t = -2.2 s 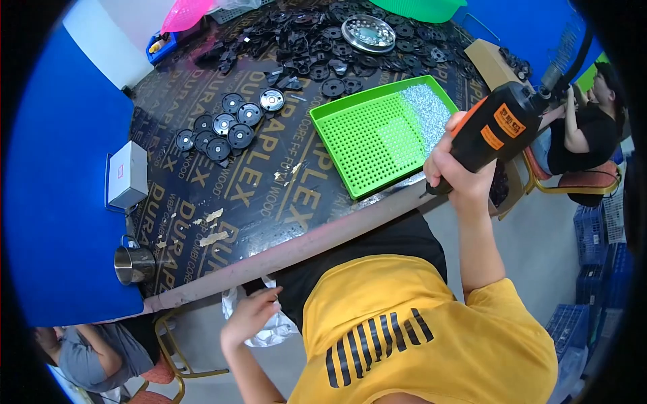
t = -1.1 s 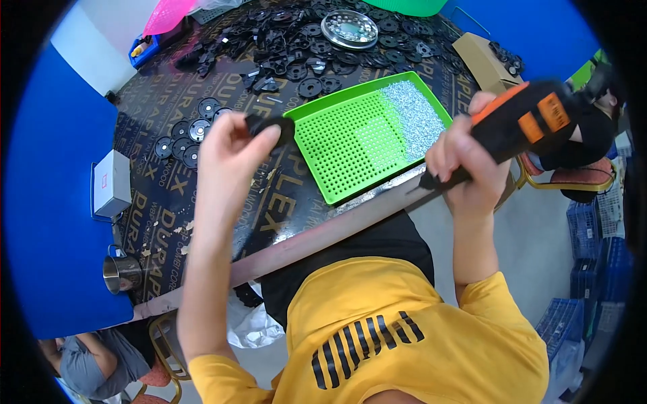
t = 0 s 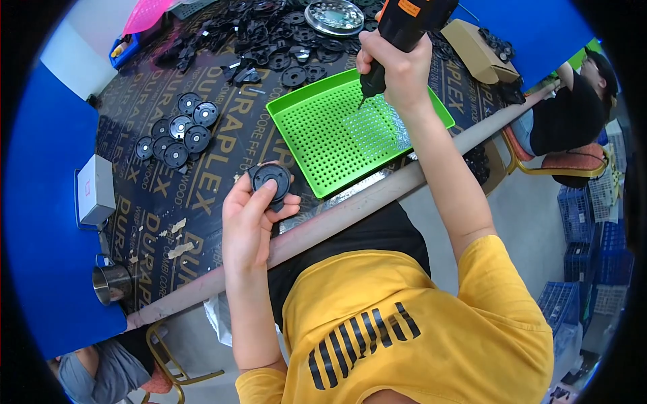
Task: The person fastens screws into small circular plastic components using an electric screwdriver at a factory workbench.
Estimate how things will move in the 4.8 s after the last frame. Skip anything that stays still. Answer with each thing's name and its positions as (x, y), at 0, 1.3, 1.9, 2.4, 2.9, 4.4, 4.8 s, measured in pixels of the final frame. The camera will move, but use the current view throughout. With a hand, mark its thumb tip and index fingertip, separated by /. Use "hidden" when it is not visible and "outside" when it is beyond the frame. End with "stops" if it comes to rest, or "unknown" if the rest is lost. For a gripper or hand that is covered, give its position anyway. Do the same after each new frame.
black and orange electric screwdriver: (402, 28) (268, 75) (266, 82) (415, 26) (416, 27) (367, 75) (366, 77)
right hand: (363, 36)/(378, 22) (208, 133)/(220, 124) (204, 150)/(221, 142) (374, 33)/(382, 37) (375, 36)/(387, 37) (299, 108)/(295, 47) (299, 109)/(291, 48)

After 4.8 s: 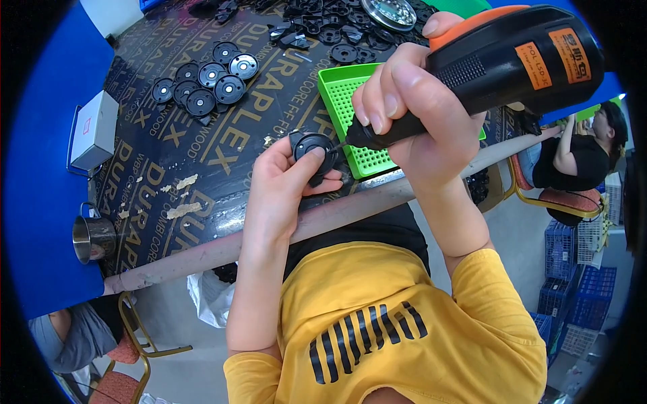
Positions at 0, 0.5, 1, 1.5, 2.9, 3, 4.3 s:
black and orange electric screwdriver: (487, 74) (489, 69) (483, 71) (447, 62) (489, 46) (489, 46) (479, 87)
left hand: (320, 148)/(323, 146) (321, 149)/(324, 146) (322, 148)/(323, 147) (316, 152)/(323, 145) (287, 138)/(312, 134) unknown
right hand: (413, 76)/(422, 19) (406, 70)/(420, 28) (383, 74)/(410, 33) (342, 94)/(356, 73) (452, 39)/(464, 40) (452, 39)/(464, 40) (385, 101)/(402, 33)

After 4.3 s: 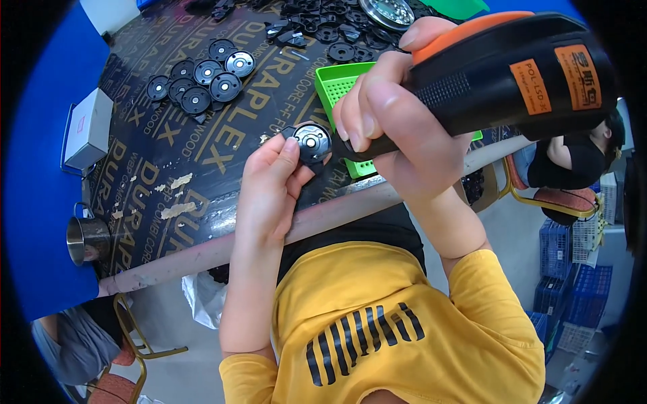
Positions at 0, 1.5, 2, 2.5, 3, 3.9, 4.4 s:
black and orange electric screwdriver: (480, 86) (506, 74) (496, 45) (492, 42) (490, 47) (508, 68) (523, 86)
round black plastic component: (310, 143) (308, 161) (227, 274) hidden hidden hidden hidden
round black plastic component: (158, 88) (158, 88) (158, 88) (158, 88) (158, 88) (285, 137) (307, 149)
left hand: (292, 138)/(314, 133) (292, 156)/(309, 140) (222, 275)/(216, 266) (198, 277)/(210, 270) (150, 80)/(142, 84) (286, 136)/(293, 125) (312, 149)/(312, 130)
right hand: (384, 99)/(403, 30) (510, 95)/(467, 26) (504, 42)/(473, 35) (495, 40)/(467, 34) (494, 40)/(468, 34) unknown

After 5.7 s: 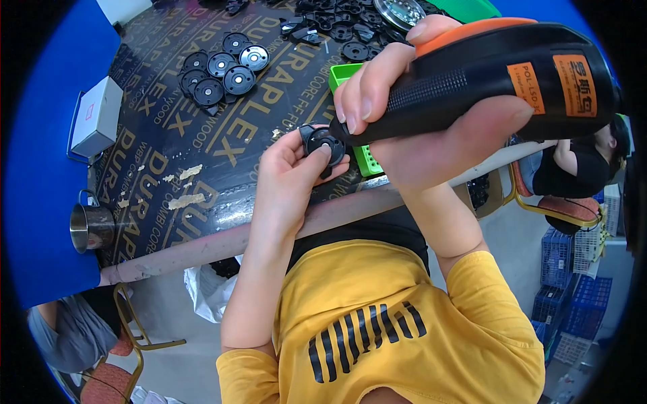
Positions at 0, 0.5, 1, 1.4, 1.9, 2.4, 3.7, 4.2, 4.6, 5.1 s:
black and orange electric screwdriver: (475, 86) (455, 78) (500, 63) (489, 56) (483, 55) (504, 79) (453, 62) (495, 54) (488, 58) (483, 58)
left hand: (329, 145)/(333, 134) (328, 149)/(331, 136) (322, 145)/(325, 130) (299, 129)/(321, 125) (302, 132)/(322, 127) (305, 130)/(325, 132) (310, 135)/(329, 135) (307, 129)/(328, 129) (300, 132)/(322, 127) (300, 131)/(322, 127)
right hand: (536, 143)/(438, 45) (519, 115)/(378, 39) (546, 76)/(462, 21) (508, 52)/(466, 36) (503, 51)/(463, 36) (573, 76)/(469, 25) (512, 70)/(405, 7) (540, 102)/(498, 43) (533, 84)/(487, 43) (534, 95)/(492, 50)

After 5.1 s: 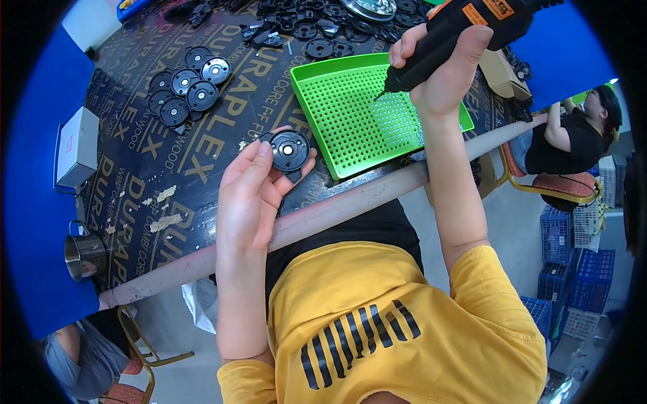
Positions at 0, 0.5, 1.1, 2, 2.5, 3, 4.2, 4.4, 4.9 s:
black and orange electric screwdriver: (453, 38) (496, 60) (436, 87) (417, 79) (518, 83) (545, 149) (516, 116) (548, 115) (456, 26)
round black plastic component: (288, 150) (292, 148) (290, 148) (289, 149) (272, 294) (223, 273) hidden hidden hidden
round black plastic component: (161, 83) (161, 83) (161, 83) (161, 83) (161, 83) (161, 83) (132, 57) (167, 88) (286, 153)
left hand: (263, 141)/(287, 133) (268, 139)/(291, 130) (268, 139)/(291, 128) (275, 140)/(295, 134) (256, 288)/(273, 271) (213, 268)/(210, 260) (129, 50)/(132, 52) (155, 77)/(167, 80) (289, 151)/(294, 134)
right hand: (515, 73)/(460, 28) (575, 124)/(470, 9) (562, 186)/(345, 4) (456, 102)/(316, 65) (545, 84)/(509, 40) (544, 191)/(535, 100) (466, 128)/(479, 92) (507, 113)/(519, 76) (420, 20)/(429, 9)

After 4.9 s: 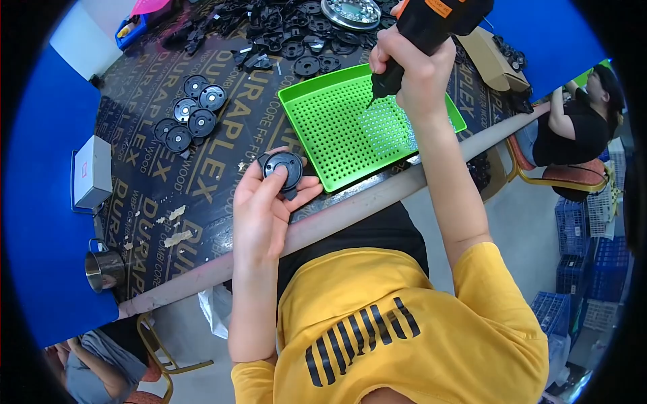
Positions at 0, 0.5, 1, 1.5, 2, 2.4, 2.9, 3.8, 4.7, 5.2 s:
black and orange electric screwdriver: (425, 28) (416, 32) (446, 33) (335, 48) (309, 55) (304, 65) (442, 27) (429, 32) (411, 63) (390, 66)
left hand: (282, 169)/(287, 152) (286, 172)/(290, 152) (291, 169)/(295, 152) (293, 167)/(298, 155) (295, 169)/(300, 158) (295, 169)/(300, 157) (288, 170)/(291, 152) (287, 171)/(290, 152) (269, 165)/(291, 150) (268, 163)/(292, 152)
right hand: (387, 29)/(396, 15) (385, 38)/(396, 32) (416, 28)/(402, 40) (279, 72)/(280, 75) (235, 109)/(241, 84) (240, 114)/(255, 109) (399, 24)/(414, 5) (395, 33)/(409, 17) (333, 86)/(313, 41) (319, 94)/(300, 44)

